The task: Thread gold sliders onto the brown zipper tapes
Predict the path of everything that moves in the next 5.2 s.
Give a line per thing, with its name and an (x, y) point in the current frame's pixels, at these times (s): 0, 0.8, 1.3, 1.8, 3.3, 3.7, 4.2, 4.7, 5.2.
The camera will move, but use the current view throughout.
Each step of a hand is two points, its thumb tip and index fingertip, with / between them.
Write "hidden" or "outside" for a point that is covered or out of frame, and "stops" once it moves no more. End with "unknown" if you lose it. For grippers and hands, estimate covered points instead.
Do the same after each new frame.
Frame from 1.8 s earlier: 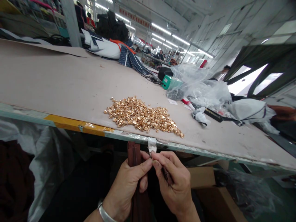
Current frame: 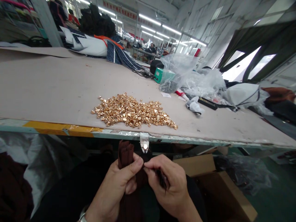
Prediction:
bundle of brown zipper tapes without sliders: (127, 173) (124, 165) (127, 163) (128, 162) (126, 163) (128, 163) (128, 164) (131, 165) (123, 166)
bundle of brown zipper tapes with sliders: (161, 179) (161, 171) (160, 167) (158, 166) (158, 167) (160, 165) (158, 146) (162, 161) (156, 152)
brown zipper tape: (142, 182) (142, 174) (143, 171) (143, 170) (142, 171) (144, 167) (144, 167) hidden hidden
gold zipper slider: (145, 147) (145, 147) (145, 147) (145, 147) (145, 147) (146, 146) (145, 146) (161, 159) hidden
left hand: (143, 157)/(140, 166) (141, 151)/(135, 162) (145, 150)/(138, 159) (146, 148)/(140, 158) (144, 150)/(139, 161) (145, 146)/(141, 158) (142, 141)/(140, 154) (150, 156)/(145, 164) (138, 152)/(138, 159)
right hand: (150, 172)/(144, 171) (151, 154)/(156, 161) (149, 151)/(154, 158) (149, 149)/(151, 157) (149, 150)/(152, 158) (149, 144)/(152, 153) (150, 129)/(153, 136) (145, 139)/(153, 147) (140, 124)/(143, 128)

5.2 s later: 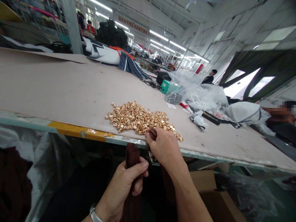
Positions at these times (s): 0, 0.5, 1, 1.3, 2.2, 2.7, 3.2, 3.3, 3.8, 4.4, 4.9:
bundle of brown zipper tapes without sliders: (133, 174) (133, 181) (132, 181) (133, 180) (136, 181) (137, 179) (136, 171) (137, 171) (139, 170) (137, 170) (136, 170)
bundle of brown zipper tapes with sliders: (163, 163) (169, 180) (162, 174) (158, 190) (170, 188) (170, 186) (167, 179) (167, 179) stops
brown zipper tape: hidden hidden hidden hidden (150, 194) (153, 191) (152, 183) (152, 182) (153, 180) stops
left hand: (148, 162)/(147, 168) (140, 154)/(147, 165) (138, 156)/(147, 167) (141, 159)/(144, 160) (152, 169)/(148, 178) (152, 166)/(148, 175) (152, 159)/(148, 170) (153, 160)/(149, 169) (156, 159)/(152, 168) (154, 157)/(148, 166) (153, 156)/(147, 166)
right hand: (149, 133)/(152, 138) (157, 165)/(154, 167) (153, 153)/(153, 159) (135, 192)/(143, 183) (155, 180)/(154, 184) (158, 171)/(157, 176) (158, 162)/(161, 169) (158, 162)/(160, 168) (157, 160)/(159, 170) (157, 156)/(158, 165) (158, 160)/(159, 167)

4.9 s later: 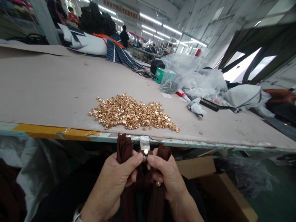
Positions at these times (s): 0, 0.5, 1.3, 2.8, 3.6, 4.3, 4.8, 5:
bundle of brown zipper tapes without sliders: (125, 170) (126, 171) (125, 170) (129, 168) (124, 172) (127, 176) (127, 177) (130, 180)
bundle of brown zipper tapes with sliders: (160, 173) (159, 174) (160, 174) (156, 158) (156, 153) (161, 178) (158, 171) (169, 178)
gold zipper slider: (146, 152) (146, 152) (146, 152) (152, 159) hidden hidden hidden hidden
left hand: (144, 152)/(139, 162) (145, 152)/(139, 163) (144, 155)/(138, 167) (148, 152)/(143, 160) (142, 156)/(140, 165) (144, 158)/(143, 161) (145, 168)/(142, 165) (149, 176)/(146, 177)
right hand: (149, 156)/(153, 162) (148, 154)/(152, 162) (149, 155)/(152, 163) (144, 136)/(143, 143) (143, 127)/(148, 132) (150, 167)/(142, 159) (149, 157)/(145, 149) (151, 163)/(150, 159)

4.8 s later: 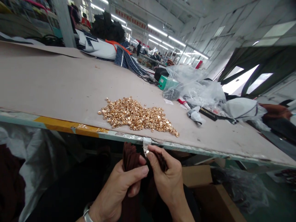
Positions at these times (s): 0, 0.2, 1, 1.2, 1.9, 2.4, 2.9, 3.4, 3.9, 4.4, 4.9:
bundle of brown zipper tapes without sliders: (131, 173) (134, 175) (129, 173) (130, 173) (128, 168) (130, 165) (131, 165) (132, 166) (133, 167) (130, 169) (128, 170)
bundle of brown zipper tapes with sliders: (160, 170) (169, 176) (164, 178) (167, 186) (164, 176) (163, 172) (160, 170) (160, 165) (160, 161) (160, 156) (168, 168)
brown zipper tape: hidden hidden (142, 184) (142, 184) (146, 177) (146, 175) (146, 173) (147, 178) (148, 177) hidden hidden
left hand: (148, 165)/(144, 163) (152, 172)/(148, 174) (148, 161)/(142, 169) (145, 158)/(141, 168) (147, 157)/(140, 165) (149, 155)/(141, 165) (150, 152)/(143, 160) (148, 151)/(143, 162) (154, 154)/(148, 161) (148, 156)/(144, 164) (145, 157)/(142, 164)
right hand: (151, 156)/(148, 148) (154, 162)/(152, 158) (149, 170)/(147, 172) (151, 175)/(149, 175) (154, 159)/(156, 167) (153, 157)/(154, 168) (151, 153)/(152, 163) (150, 145)/(152, 152) (145, 141)/(148, 146) (151, 127)/(156, 133) (153, 146)/(154, 144)

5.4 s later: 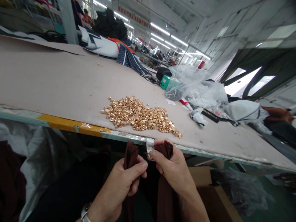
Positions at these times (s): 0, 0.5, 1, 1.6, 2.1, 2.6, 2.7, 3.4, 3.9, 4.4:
bundle of brown zipper tapes without sliders: (130, 173) (141, 176) (130, 174) (130, 175) (132, 172) (133, 169) (133, 168) (135, 167) (135, 168) (135, 170)
bundle of brown zipper tapes with sliders: (166, 173) (173, 180) (173, 182) (169, 198) (170, 181) (167, 176) (166, 175) (167, 175) (165, 175) (169, 173)
brown zipper tape: hidden hidden (144, 188) (145, 190) (151, 188) (150, 182) (150, 181) (150, 179) stops
left hand: (148, 161)/(145, 166) (162, 187)/(156, 186) (148, 159)/(144, 168) (146, 158)/(145, 171) (148, 161)/(147, 172) (152, 158)/(143, 165) (153, 159)/(144, 166) (155, 158)/(145, 165) (155, 157)/(146, 164) (154, 156)/(147, 165)
right hand: (151, 150)/(154, 146) (151, 176)/(154, 169) (153, 169)/(153, 170) (154, 185)/(152, 183) (160, 164)/(156, 171) (156, 160)/(160, 167) (156, 160)/(159, 167) (156, 160)/(160, 167) (155, 158)/(157, 166) (155, 153)/(157, 161)

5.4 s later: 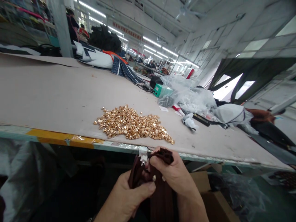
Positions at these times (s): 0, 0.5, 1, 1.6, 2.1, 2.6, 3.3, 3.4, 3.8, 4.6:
bundle of brown zipper tapes without sliders: (135, 180) (128, 178) (126, 178) (123, 182) (125, 185) (127, 188) (131, 193) (126, 190) (125, 189) (124, 183)
bundle of brown zipper tapes with sliders: (164, 176) (156, 161) (153, 161) (157, 176) (156, 181) (154, 180) (163, 193) (163, 194) (160, 193) (162, 187)
brown zipper tape: hidden hidden hidden hidden hidden hidden (147, 186) (139, 190) (140, 198) (144, 197)
left hand: (155, 177)/(150, 180) (145, 169)/(141, 175) (143, 169)/(140, 175) (142, 169)/(140, 177) (142, 176)/(141, 183) (146, 178)/(144, 182) (150, 186)/(145, 187) (139, 169)/(140, 185) (145, 175)/(141, 180) (140, 167)/(139, 180)
right hand: (150, 157)/(153, 164) (145, 137)/(147, 138) (146, 138)/(146, 139) (149, 161)/(146, 160) (142, 165)/(142, 168) (144, 158)/(144, 161) (146, 185)/(152, 186) (149, 181)/(151, 182) (145, 178)/(145, 181) (153, 168)/(150, 179)

